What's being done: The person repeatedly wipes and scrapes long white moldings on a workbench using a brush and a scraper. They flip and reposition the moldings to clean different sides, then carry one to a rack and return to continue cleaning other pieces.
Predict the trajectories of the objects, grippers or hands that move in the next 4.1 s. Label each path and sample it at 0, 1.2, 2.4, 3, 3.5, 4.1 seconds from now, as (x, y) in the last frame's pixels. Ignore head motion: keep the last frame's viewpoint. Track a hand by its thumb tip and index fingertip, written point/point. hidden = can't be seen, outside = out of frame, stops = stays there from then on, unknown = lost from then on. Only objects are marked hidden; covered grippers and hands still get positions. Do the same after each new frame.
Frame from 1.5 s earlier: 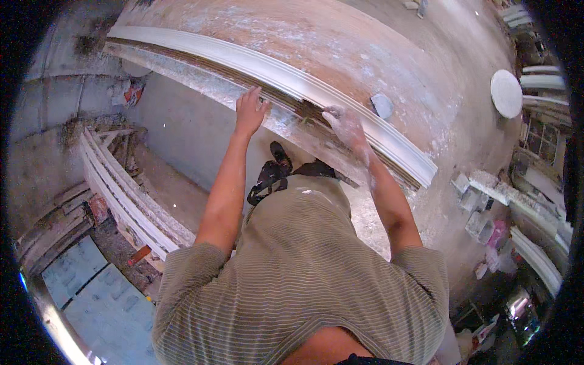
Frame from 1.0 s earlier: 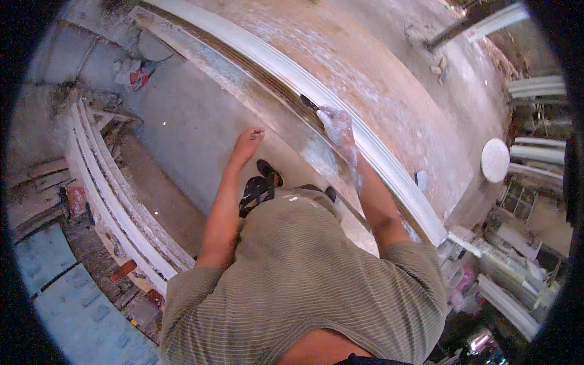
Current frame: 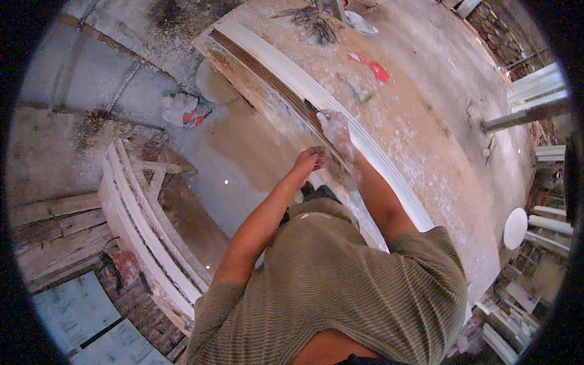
long white plaster molding: (339, 115) (339, 115) (395, 180) (394, 192) stops
small dark scraping blade: (311, 107) (275, 48) (381, 118) stops
left hand: (323, 152)/(325, 150) (274, 76)/(281, 80) (302, 99)/(302, 96) (355, 173)/(352, 175) (360, 165)/(357, 168) (361, 168)/(355, 168)
right hand: (320, 114)/(323, 111) (276, 52)/(276, 47) (403, 218)/(409, 217) (365, 187)/(370, 191) (363, 181)/(362, 181) (390, 284)/(390, 285)

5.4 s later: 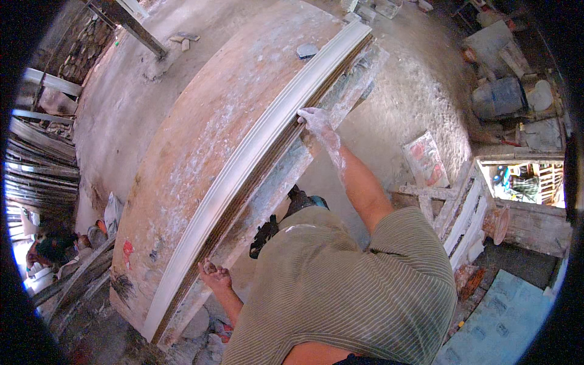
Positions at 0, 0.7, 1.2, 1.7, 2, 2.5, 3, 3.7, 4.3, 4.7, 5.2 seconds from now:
long white plaster molding: (251, 151) (248, 154) (246, 157) (244, 159) (242, 160) (241, 170) (215, 209) (219, 208) (220, 239) (233, 256) (209, 281)
left hand: (198, 264)/(206, 259) (198, 262)/(206, 257) (198, 269)/(204, 266) (199, 270)/(206, 267) (199, 272)/(206, 267) (197, 282)/(202, 278) (174, 259)/(172, 279) (173, 263)/(173, 280) (177, 293)/(175, 295) (183, 311)/(179, 315) outside
right hand: (298, 111)/(297, 113) (308, 111)/(307, 116) (319, 100)/(318, 102) (305, 107)/(306, 114) (304, 111)/(308, 112) (361, 103)/(365, 99) (255, 142)/(247, 133) (279, 129)/(275, 126) (287, 148)/(290, 147) (321, 161)/(318, 161) (355, 169)/(346, 167)

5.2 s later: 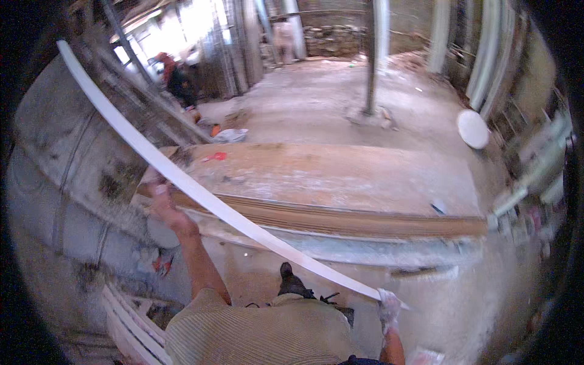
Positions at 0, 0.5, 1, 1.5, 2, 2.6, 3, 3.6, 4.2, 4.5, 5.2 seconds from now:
long white plaster molding: (242, 224) (361, 246) (470, 222) (497, 194) (495, 153) (473, 95) (455, 69) (424, 52) (406, 35) (398, 30) outside
left hand: (164, 186)/(160, 173) (326, 182)/(335, 171) (488, 147)/(492, 140) (522, 142)/(521, 135) (512, 108)/(509, 101) (477, 59)/(474, 57) (458, 41)/(453, 37) (420, 28)/(419, 25) (409, 14)/(405, 14) (402, 12)/(399, 12) (395, 7)/(393, 7)
right hand: (382, 300)/(379, 291) (426, 304)/(426, 297) (497, 286)/(497, 280) (513, 250)/(513, 246) (509, 188)/(507, 184) (490, 116)/(488, 116) (469, 91)/(467, 91) (442, 67)/(440, 67) (424, 50)/(422, 49) (415, 45)/(413, 45) (398, 32)/(396, 31)

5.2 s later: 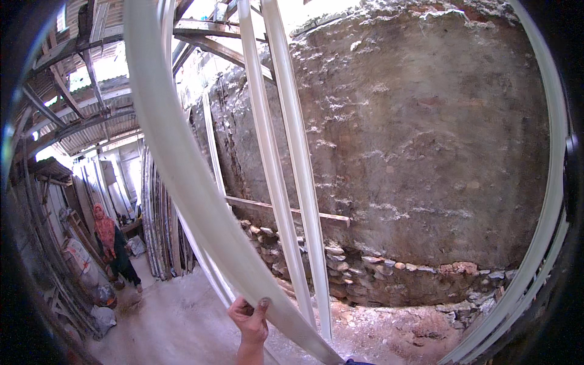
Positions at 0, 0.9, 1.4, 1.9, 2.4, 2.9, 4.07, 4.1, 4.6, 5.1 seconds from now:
long white plaster molding: (205, 214) (274, 172) (314, 173) (337, 161) (323, 140) (317, 148) (329, 185) (323, 184) (319, 228) (319, 228)
left hand: (265, 299)/(260, 295) (336, 237)/(331, 233) (349, 213)/(346, 217) (353, 190)/(345, 181) (339, 152)/(333, 143) (344, 164)/(337, 152) (338, 255)/(334, 247) (338, 269)/(336, 262) outside outside
right hand: (338, 349)/(334, 343) (365, 319)/(363, 313) (362, 293)/(360, 290) (356, 268)/(352, 269) (340, 233)/(335, 236) (343, 244)/(337, 247) (334, 237)/(333, 235) (333, 236)/(333, 234) (330, 276)/(331, 271) outside

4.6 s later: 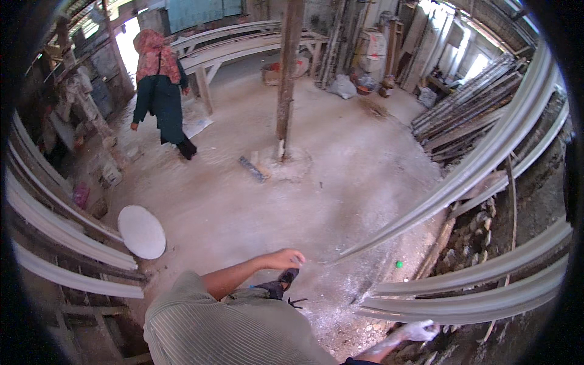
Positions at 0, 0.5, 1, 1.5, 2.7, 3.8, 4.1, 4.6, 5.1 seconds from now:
left hand: (300, 267)/(304, 262) (243, 219)/(246, 214) (184, 174)/(185, 172) (170, 130)/(171, 130) (141, 107)/(141, 108) (149, 72)/(149, 73) (154, 71)/(154, 72) (176, 49)/(178, 50) (199, 37)/(200, 38)
right hand: (433, 321)/(438, 322) (320, 227)/(323, 224) (282, 232)/(281, 228) (247, 161)/(249, 163) (192, 119)/(194, 120) (173, 52)/(175, 53) (180, 51)/(181, 51) (190, 55)/(192, 56) (189, 66)/(189, 68)

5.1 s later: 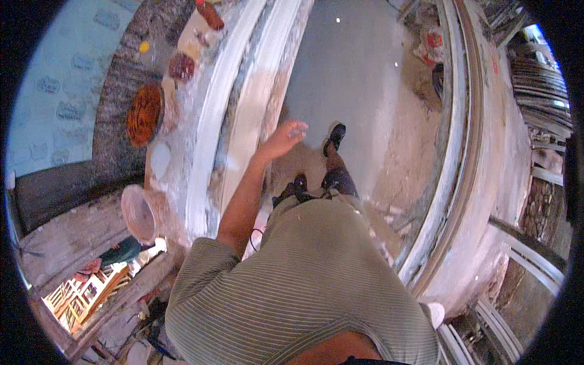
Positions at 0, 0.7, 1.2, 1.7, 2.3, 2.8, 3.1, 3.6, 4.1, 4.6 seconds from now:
paintbrush with yellow bristles: hidden outside outside outside (256, 12) (277, 23) (321, 11) (404, 8) outside outside
metal scraper with yellow handle: hidden (227, 3) (227, 3) (227, 3) (228, 10) (226, 8) (235, 6) (325, 9) outside outside
left hand: (304, 136)/(305, 129) (235, 27)/(231, 27) (232, 22)/(228, 19) outside/(225, 1) (271, 19)/(261, 20) (301, 25)/(295, 28) (335, 4)/(334, 12) (399, 3)/(397, 8) outside outside
right hand: (372, 232)/(371, 231) (410, 98)/(412, 96) (380, 32)/(381, 35) outside (242, 10)/(242, 9) outside (234, 12)/(225, 12) (328, 7)/(324, 13) outside outside

